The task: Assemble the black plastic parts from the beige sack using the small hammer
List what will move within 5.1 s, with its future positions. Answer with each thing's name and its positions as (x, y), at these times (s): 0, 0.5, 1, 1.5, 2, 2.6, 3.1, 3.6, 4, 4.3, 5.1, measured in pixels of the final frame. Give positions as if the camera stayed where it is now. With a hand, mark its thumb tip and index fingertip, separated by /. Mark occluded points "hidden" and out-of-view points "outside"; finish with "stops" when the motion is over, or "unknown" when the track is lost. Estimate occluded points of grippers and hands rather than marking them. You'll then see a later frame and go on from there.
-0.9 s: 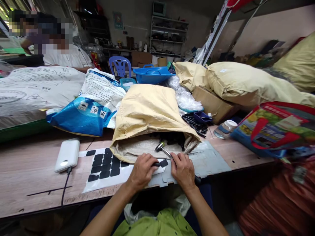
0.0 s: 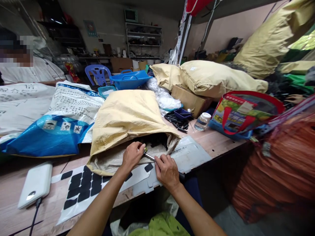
small hammer: (157, 161) (157, 168) (163, 167) (160, 176) (158, 178) (154, 180) (161, 163) (167, 167) stops
black plastic part: hidden (137, 150) (137, 170) (135, 170) (135, 171) (134, 172) (137, 168) (137, 169) (137, 170) (139, 171) (149, 212)
left hand: (143, 145)/(143, 148) (138, 152)/(138, 151) (138, 173)/(138, 169) (138, 172)/(138, 167) (137, 172)/(138, 167) (137, 172)/(138, 168) (135, 168)/(138, 169) (134, 169)/(136, 174) (134, 169)/(136, 174) (134, 169)/(135, 178) (148, 215)/(151, 211)
right hand: (156, 163)/(154, 157) (160, 169)/(155, 163) (163, 168)/(158, 163) (159, 178)/(153, 171) (157, 182)/(149, 173) (154, 183)/(146, 175) (155, 163)/(151, 159) (137, 171)/(136, 171) (137, 170)/(141, 175) (136, 176)/(137, 173) (145, 168)/(142, 167)

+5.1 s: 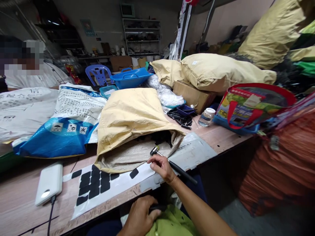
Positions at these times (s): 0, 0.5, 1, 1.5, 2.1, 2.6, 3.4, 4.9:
small hammer: (171, 164) (171, 164) (168, 162) (170, 161) (164, 175) (161, 176) (166, 161) (169, 167)
black plastic part: hidden hidden hidden (136, 160) (144, 169) (143, 169) (143, 165) (139, 168)
left hand: (156, 211)/(158, 206) (146, 162)/(147, 162) (140, 136)/(138, 137) (133, 163)/(134, 162) (146, 171)/(146, 166) (145, 170)/(145, 166) (137, 164)/(143, 164) (133, 163)/(140, 167)
right hand: (150, 166)/(148, 165) (156, 164)/(154, 162) (161, 158)/(161, 156) (169, 161)/(168, 158) (165, 178)/(160, 167) (163, 181)/(155, 170) (170, 166)/(164, 160) (143, 170)/(138, 166)

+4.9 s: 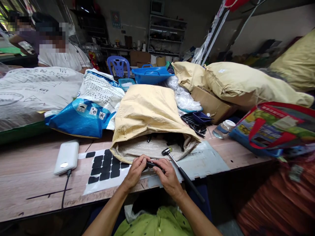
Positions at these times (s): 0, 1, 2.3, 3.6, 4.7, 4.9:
small hammer: (180, 170) (180, 170) (180, 170) (177, 166) (173, 172) (171, 174)
black plastic part: (152, 164) (155, 169) (159, 178) hidden hidden hidden
black plastic part: (149, 138) (149, 138) (149, 138) (148, 140) (154, 165) (153, 165)
left hand: (147, 158)/(151, 162) (157, 172)/(159, 167) (161, 176)/(167, 176) (151, 141)/(150, 139) (155, 168)/(156, 163) (155, 167)/(156, 164)
right hand: (155, 167)/(151, 161) (155, 171)/(154, 165) (168, 164)/(158, 166) (174, 166)/(172, 164) (174, 174)/(169, 162) (173, 175)/(167, 163)

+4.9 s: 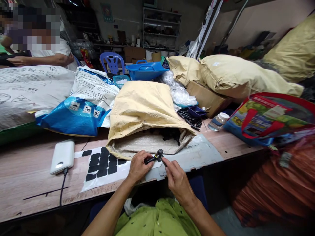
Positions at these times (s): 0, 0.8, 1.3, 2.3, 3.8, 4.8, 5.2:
small hammer: (166, 167) (172, 157) (177, 163) (177, 163) (172, 156) (173, 158) (168, 162)
left hand: (151, 161)/(153, 158) (150, 156)/(152, 159) (150, 157)/(151, 163) (151, 159)/(152, 161) (148, 129)/(145, 130) (152, 160)/(151, 157) (152, 161)/(151, 158)
right hand: (169, 167)/(162, 157) (173, 156)/(167, 151) (153, 160)/(152, 158) (156, 165)/(153, 158) (167, 153)/(167, 151) (171, 156)/(171, 155) (170, 161)/(166, 160)

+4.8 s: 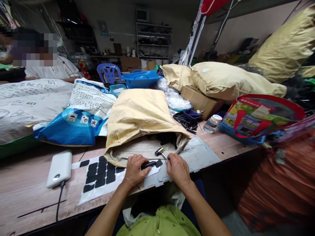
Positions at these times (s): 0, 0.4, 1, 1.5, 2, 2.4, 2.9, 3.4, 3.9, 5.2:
small hammer: (170, 163) (165, 167) (157, 173) (167, 162) (171, 166) (171, 166) (171, 166) (171, 166) (171, 166) (168, 162)
black plastic part: (148, 165) (147, 165) (145, 165) (150, 163) (151, 163) (150, 165) (150, 167) (150, 171) hidden hidden
left hand: (149, 167)/(149, 163) (150, 167)/(149, 165) (148, 167)/(149, 165) (147, 161)/(148, 166) (147, 162)/(146, 168) (148, 162)/(144, 171) (147, 162)/(143, 172) (146, 162)/(146, 172) (146, 161)/(146, 170) (143, 157)/(142, 157)
right hand: (168, 161)/(168, 160) (167, 166)/(163, 165) (160, 174)/(155, 173) (167, 160)/(165, 161) (151, 167)/(151, 161) (149, 167)/(152, 168) (148, 171)/(151, 169) (153, 171)/(154, 173) (155, 189)/(153, 185) (164, 160)/(163, 156)

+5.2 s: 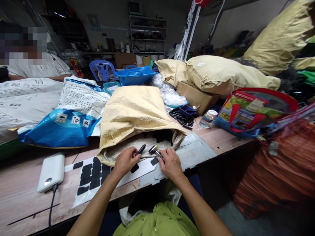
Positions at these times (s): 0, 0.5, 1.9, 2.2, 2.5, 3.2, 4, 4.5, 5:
small hammer: (163, 159) (164, 161) (156, 170) (165, 160) (165, 159) (168, 162) stops
black plastic part: (140, 151) (145, 162) (143, 164) (147, 163) (146, 163) (157, 188) hidden hidden hidden
black plastic part: hidden hidden hidden hidden hidden hidden hidden (141, 147) (145, 161)
left hand: (139, 156)/(137, 155) (147, 164)/(145, 161) (145, 165)/(147, 162) (144, 162)/(146, 164) (143, 161)/(145, 165) (155, 187)/(156, 187) (147, 135)/(145, 136) (141, 150)/(139, 149) (147, 163)/(145, 160)
right hand: (160, 158)/(159, 153) (162, 159)/(161, 156) (158, 170)/(152, 161) (164, 156)/(159, 151) (162, 156)/(158, 152) stops

